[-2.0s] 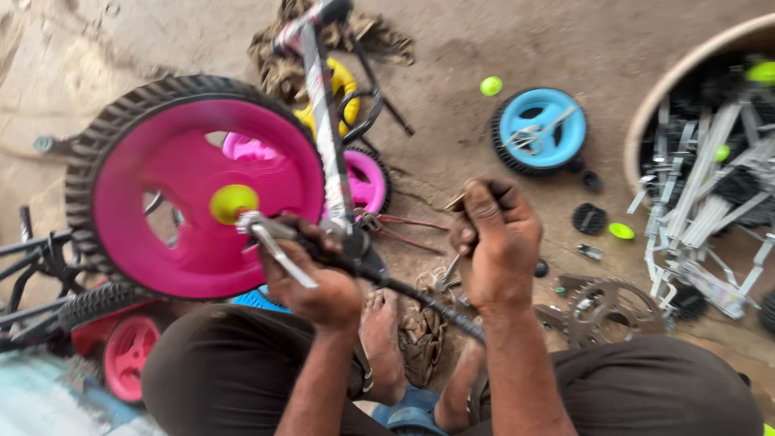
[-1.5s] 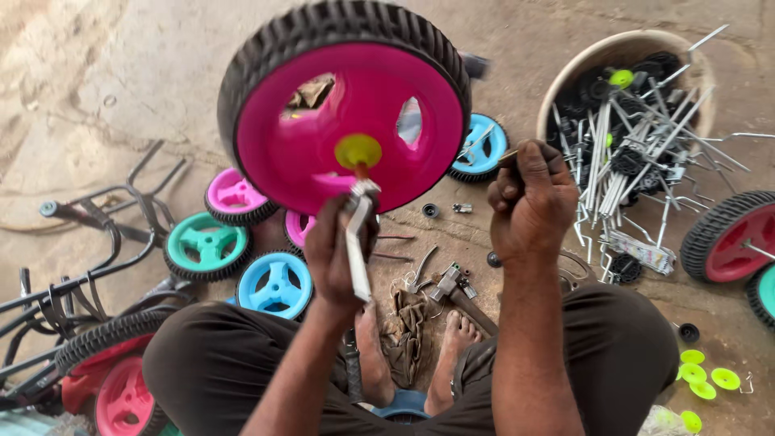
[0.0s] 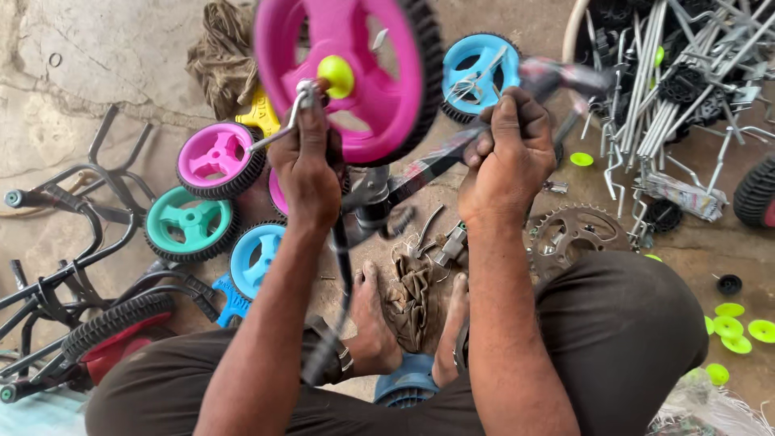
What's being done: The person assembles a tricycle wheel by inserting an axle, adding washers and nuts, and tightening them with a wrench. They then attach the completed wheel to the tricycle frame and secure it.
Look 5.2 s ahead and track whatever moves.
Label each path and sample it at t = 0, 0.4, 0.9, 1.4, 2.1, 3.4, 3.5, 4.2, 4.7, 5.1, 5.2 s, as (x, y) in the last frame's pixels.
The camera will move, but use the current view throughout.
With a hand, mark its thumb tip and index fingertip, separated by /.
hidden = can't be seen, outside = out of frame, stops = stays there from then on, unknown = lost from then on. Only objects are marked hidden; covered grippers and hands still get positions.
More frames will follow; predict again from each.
tricycle frame with pink front wheel: (357, 109) (394, 121) (391, 114) (383, 110) (388, 123) (372, 137) (372, 135) (373, 142) stops
small metal bolt: hidden hidden hidden hidden hidden hidden hidden hidden (333, 185) (315, 170) (311, 169)
left hand: (307, 111)/(330, 89) (299, 116)/(328, 92) (298, 126)/(319, 101) (289, 126)/(313, 104) (275, 112)/(311, 97) (275, 118)/(307, 121) (276, 119)/(307, 121) (278, 127)/(311, 125) (281, 131)/(308, 129) (281, 134)/(308, 125) (284, 137)/(310, 128)
right hand: (508, 101)/(509, 97) (468, 120)/(444, 130) (385, 146)/(414, 126) (376, 145)/(407, 123) (388, 147)/(412, 138) (369, 159)/(399, 160) (368, 162)/(401, 162) (388, 161)/(413, 147) (337, 189)/(336, 173) (320, 180)/(322, 172) (318, 179)/(319, 172)

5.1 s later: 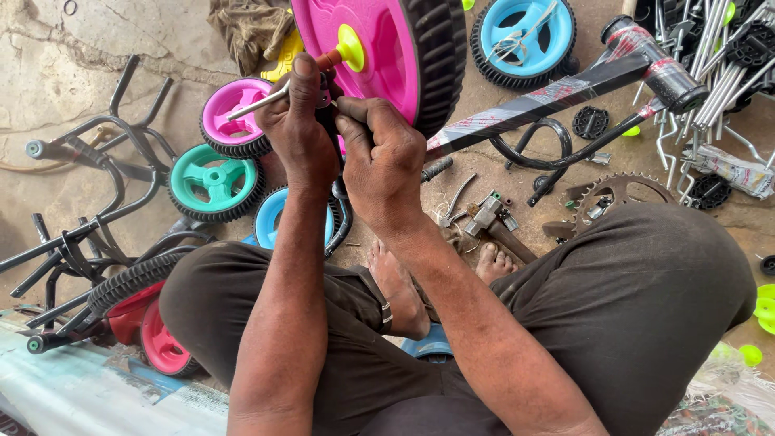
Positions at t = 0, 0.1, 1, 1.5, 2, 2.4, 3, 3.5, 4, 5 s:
tricycle frame with pink front wheel: (394, 79) (394, 77) (390, 76) (402, 63) (410, 58) outside (441, 29) (436, 37) (374, 23) (367, 16)
small metal bolt: (335, 104) (332, 103) hidden hidden hidden hidden hidden hidden hidden (407, 81)
left hand: (301, 62)/(328, 58) (304, 66)/(330, 62) (290, 81)/(332, 79) (309, 84)/(354, 67) (328, 87)/(360, 61) (306, 32)/(339, 9) (492, 115)/(489, 59) (490, 107)/(482, 63) (431, 93)/(443, 57) (387, 129)/(407, 110)
right hand: (340, 115)/(343, 106) (338, 114)/(340, 107) (334, 113)/(348, 108) (353, 114)/(361, 111) (358, 107)/(364, 113) (355, 59)/(358, 71) (544, 50)/(518, 60) (577, 44)/(538, 33) (501, 55)/(479, 57) (434, 74)/(421, 81)

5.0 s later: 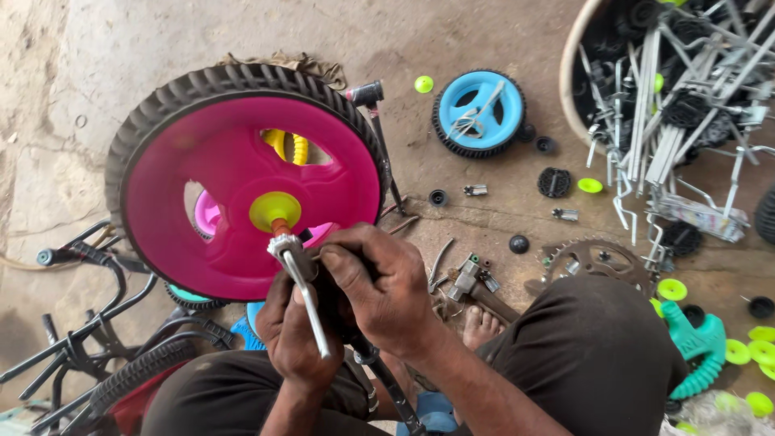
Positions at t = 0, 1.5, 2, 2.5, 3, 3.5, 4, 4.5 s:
tricycle frame with pink front wheel: (279, 200) (381, 197) (413, 201) (450, 217) (440, 197) (433, 192) (438, 200) (441, 198)
left hand: (305, 284)/(325, 259) (405, 279)/(385, 227) (417, 278)/(402, 226) (443, 299)/(432, 245) (451, 292)/(455, 227) (475, 304)/(492, 237) (481, 301)/(499, 239) (464, 308)/(473, 248)
right hand: (335, 252)/(328, 249) (482, 242)/(479, 205) (521, 256)/(519, 223) (570, 284)/(576, 244) (530, 261)/(547, 223) (518, 247)/(549, 210) (491, 262)/(546, 204) (530, 277)/(551, 222)

